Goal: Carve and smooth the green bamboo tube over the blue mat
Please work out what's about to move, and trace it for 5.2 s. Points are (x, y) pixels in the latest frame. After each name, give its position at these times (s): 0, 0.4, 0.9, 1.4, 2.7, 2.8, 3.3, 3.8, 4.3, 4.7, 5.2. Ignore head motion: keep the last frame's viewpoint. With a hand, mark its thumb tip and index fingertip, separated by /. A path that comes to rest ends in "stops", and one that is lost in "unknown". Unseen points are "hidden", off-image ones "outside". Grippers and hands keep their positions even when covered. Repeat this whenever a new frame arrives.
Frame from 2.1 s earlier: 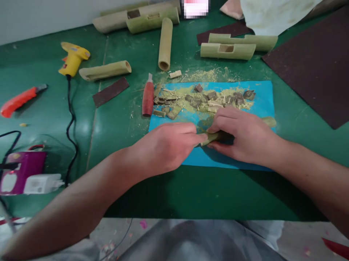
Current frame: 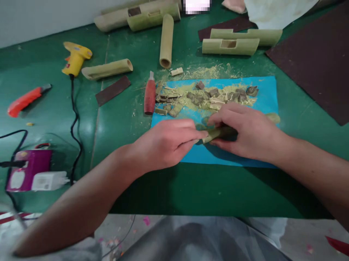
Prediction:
small folded piece of dark sandpaper: (198, 141) (188, 143) (189, 136) (185, 138) (185, 137) (187, 135) (185, 138) (184, 135) (197, 132) (186, 133) (185, 136)
left hand: (195, 137)/(205, 141) (196, 137)/(207, 136) (198, 137)/(206, 138) (198, 135)/(206, 138) (196, 135)/(204, 138) (196, 136)/(205, 139) (195, 136)/(205, 138) (192, 134)/(202, 131) (193, 129)/(201, 131) (196, 133)/(198, 133) (195, 135)/(196, 137)

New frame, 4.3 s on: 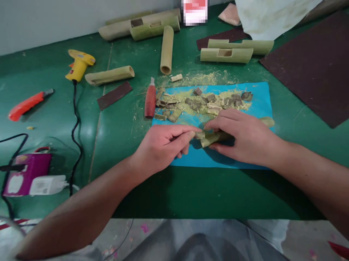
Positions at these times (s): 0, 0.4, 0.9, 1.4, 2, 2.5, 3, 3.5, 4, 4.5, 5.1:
small folded piece of dark sandpaper: (196, 136) (186, 137) (185, 140) (187, 136) (184, 133) (185, 135) (185, 131) (188, 131) (196, 138) (192, 139) (198, 147)
left hand: (192, 134)/(200, 135) (196, 137)/(198, 137) (195, 139)/(196, 141) (194, 136)/(198, 137) (194, 132)/(196, 137) (194, 135)/(195, 137) (191, 133)/(193, 135) (190, 132)/(195, 133) (194, 139)/(198, 138) (195, 144)/(197, 144) (191, 146)/(201, 145)

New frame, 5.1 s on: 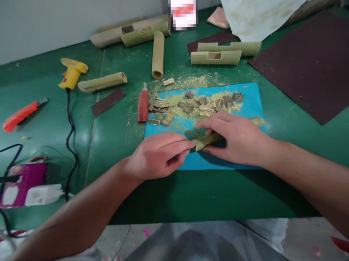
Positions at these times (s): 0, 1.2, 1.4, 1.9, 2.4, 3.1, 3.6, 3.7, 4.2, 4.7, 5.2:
small folded piece of dark sandpaper: (192, 149) (193, 150) (194, 150) (195, 146) (192, 146) (184, 148) (184, 143) (183, 146) (184, 142) (192, 148) (199, 147)
left hand: (185, 149)/(194, 147) (192, 149)/(198, 147) (194, 148)/(199, 147) (193, 146)/(198, 146) (194, 146)/(198, 146) (193, 146)/(197, 146) (194, 146)/(198, 146) (193, 145)/(198, 146) (195, 144)/(198, 146) (192, 146)/(198, 144) (195, 148)/(198, 146)
right hand: (207, 144)/(197, 132) (204, 146)/(211, 142) (205, 146)/(211, 143) (204, 146)/(211, 142) (205, 146)/(211, 142) (204, 146)/(210, 142) (205, 146)/(210, 142) (205, 146)/(210, 143) (205, 146)/(211, 144) (205, 145)/(210, 142) (204, 144)/(209, 142)

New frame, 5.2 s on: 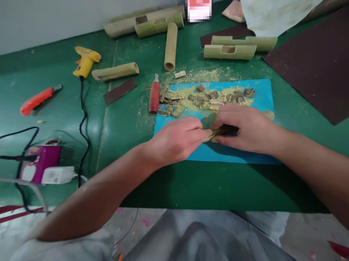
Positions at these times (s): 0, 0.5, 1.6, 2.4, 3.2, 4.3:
green bamboo tube: (226, 130) (225, 130) (223, 126) (222, 124) (221, 123) (224, 125)
small folded piece of dark sandpaper: (207, 139) (204, 139) (200, 134) (198, 133) (198, 135) (201, 137)
left hand: (203, 139)/(205, 139) (197, 141)/(205, 136) (199, 132)/(205, 130) (198, 131)/(205, 131) (198, 132)/(206, 129) (200, 133)/(207, 132)
right hand: (212, 137)/(217, 135) (212, 137)/(217, 135) (211, 132)/(219, 131) stops

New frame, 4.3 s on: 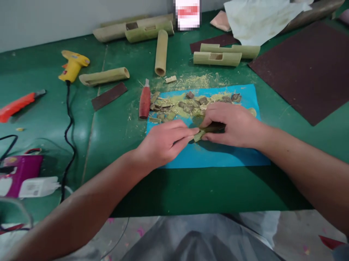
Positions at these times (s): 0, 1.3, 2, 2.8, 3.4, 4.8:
right hand: (201, 135)/(208, 131) (208, 135)/(213, 134) stops

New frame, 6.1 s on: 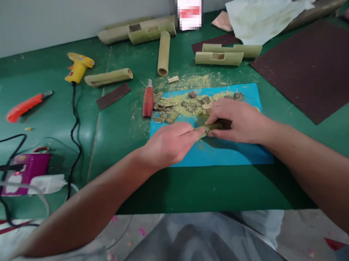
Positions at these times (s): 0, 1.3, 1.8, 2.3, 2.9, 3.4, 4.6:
right hand: (207, 132)/(216, 128) (207, 132)/(214, 129) (207, 132)/(207, 130) (212, 134)/(210, 137) (211, 134)/(212, 135) (208, 133)/(208, 131) (209, 131)/(207, 131)

